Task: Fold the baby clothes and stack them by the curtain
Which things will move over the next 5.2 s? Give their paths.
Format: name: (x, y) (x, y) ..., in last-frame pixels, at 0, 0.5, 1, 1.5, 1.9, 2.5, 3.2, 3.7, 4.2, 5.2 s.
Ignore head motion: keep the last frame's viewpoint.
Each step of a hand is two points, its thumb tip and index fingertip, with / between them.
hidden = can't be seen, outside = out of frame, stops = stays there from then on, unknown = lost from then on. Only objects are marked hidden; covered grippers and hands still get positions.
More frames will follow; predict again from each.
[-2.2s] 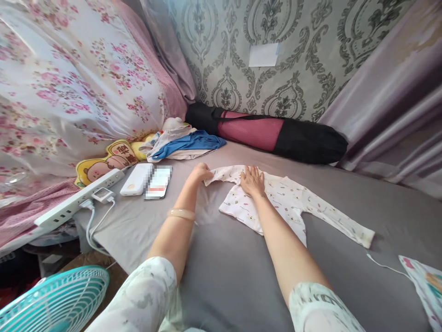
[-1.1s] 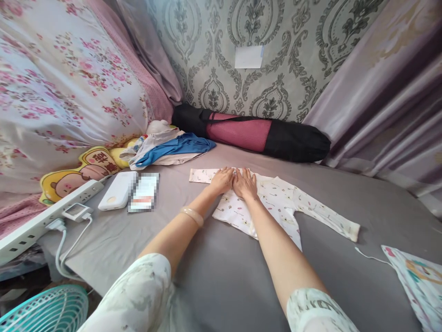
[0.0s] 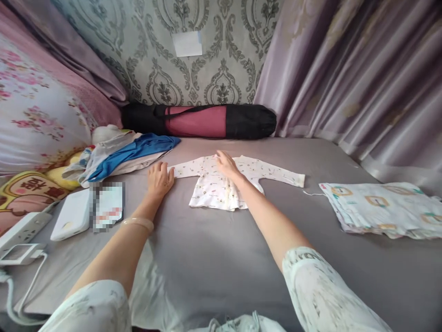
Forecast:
left hand: (172, 169)/(168, 165) (232, 191)/(231, 191) (268, 209)/(263, 209) (273, 209)/(270, 210) (233, 196)/(229, 184) (229, 203)/(224, 185) (189, 186)/(190, 184) (195, 175)/(198, 176) (192, 170)/(195, 171) (222, 183)/(216, 173)
right hand: (218, 158)/(217, 152) (262, 179)/(259, 177) (266, 177)/(260, 178) (267, 176)/(260, 177) (239, 188)/(242, 176) (238, 189)/(240, 177) (227, 196)/(230, 183) (189, 207)/(190, 205) (191, 201)/(189, 204) (236, 186)/(239, 175)

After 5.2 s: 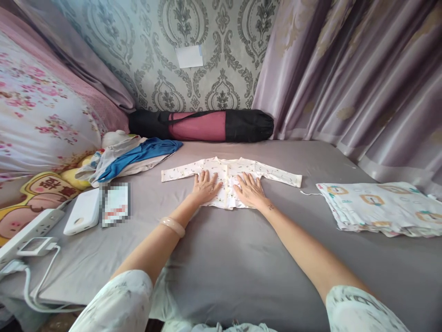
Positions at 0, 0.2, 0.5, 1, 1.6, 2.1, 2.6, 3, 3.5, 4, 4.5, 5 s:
left hand: (221, 183)/(216, 174) (221, 181)/(218, 176) (222, 183)/(220, 175) (222, 182)/(221, 174) (228, 186)/(224, 174) (234, 175)/(232, 168) (257, 172)/(257, 165) (262, 175)/(257, 164) (264, 178)/(260, 165) (233, 162)/(231, 157) (218, 163)/(219, 159) (220, 160)/(221, 157)
right hand: (235, 186)/(238, 176) (233, 180)/(234, 175) (222, 173)/(225, 166) (225, 170)/(224, 164) (297, 175)/(293, 173) (300, 180)/(300, 178) (296, 167)/(294, 172) (298, 153)/(300, 156) (277, 143)/(280, 150) (268, 144)/(271, 152) (247, 151)/(250, 151) (226, 160)/(224, 160)

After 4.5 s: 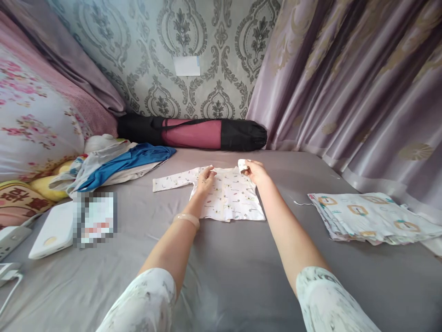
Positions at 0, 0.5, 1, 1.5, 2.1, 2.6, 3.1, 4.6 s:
left hand: (213, 172)/(214, 167) (215, 169)/(216, 165) (216, 173)/(218, 170) (213, 177)/(217, 170) (214, 176)/(217, 169) (224, 180)/(224, 173) (224, 179)/(219, 172) (213, 190)/(208, 180)
right hand: (243, 161)/(245, 161) (222, 169)/(220, 170) (249, 170)/(246, 166) (235, 177)/(242, 170) (236, 175)/(242, 169) (228, 181)/(226, 173) (236, 176)/(244, 170) (213, 179)/(211, 171)

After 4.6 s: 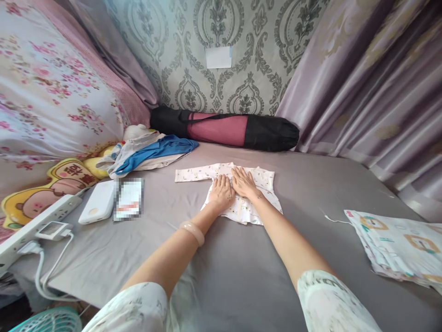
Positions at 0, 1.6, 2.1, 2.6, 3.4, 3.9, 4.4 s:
left hand: (232, 189)/(228, 178) (183, 175)/(178, 171) (181, 153)/(181, 155) (184, 149)/(183, 153) (217, 145)/(217, 148) unknown
right hand: (233, 177)/(232, 169) (219, 169)/(218, 167) (212, 173)/(216, 168) (214, 172)/(218, 165) (240, 165)/(234, 163) (253, 167)/(247, 166) (252, 172)/(250, 163)

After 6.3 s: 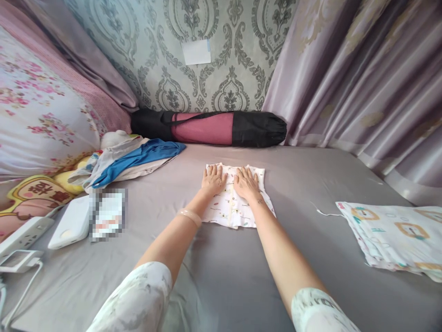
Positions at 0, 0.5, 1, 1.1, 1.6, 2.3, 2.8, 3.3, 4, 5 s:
left hand: (226, 175)/(221, 166) (223, 171)/(217, 165) (221, 171)/(213, 166) (219, 170)/(213, 166) (221, 171)/(214, 165) (232, 178)/(228, 169) (229, 204)/(228, 190) (228, 208)/(229, 194) (223, 213)/(223, 198) (211, 225)/(211, 217)

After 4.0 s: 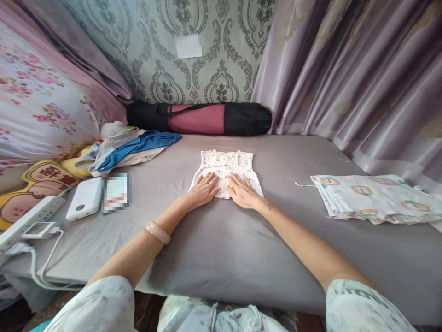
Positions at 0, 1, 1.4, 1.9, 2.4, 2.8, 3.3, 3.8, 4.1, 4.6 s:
white patterned baby shirt: (226, 174) (227, 175) (226, 175) (226, 174) (227, 165) (227, 160) stops
left hand: (218, 187)/(218, 177) (208, 195)/(208, 191) (194, 195)/(203, 198) (201, 190)/(207, 190) (202, 171)/(208, 169) (205, 159)/(211, 154) (206, 154)/(211, 152) (203, 150)/(203, 153) (203, 150)/(203, 153) (213, 151)/(212, 148)
right hand: (228, 187)/(228, 175) (248, 197)/(243, 194) (259, 197)/(247, 199) (252, 192)/(246, 192) (254, 176)/(241, 171) (249, 160)/(240, 155) (249, 155)/(241, 152) (255, 154)/(255, 151) (255, 154)/(256, 153) (247, 151)/(245, 148)

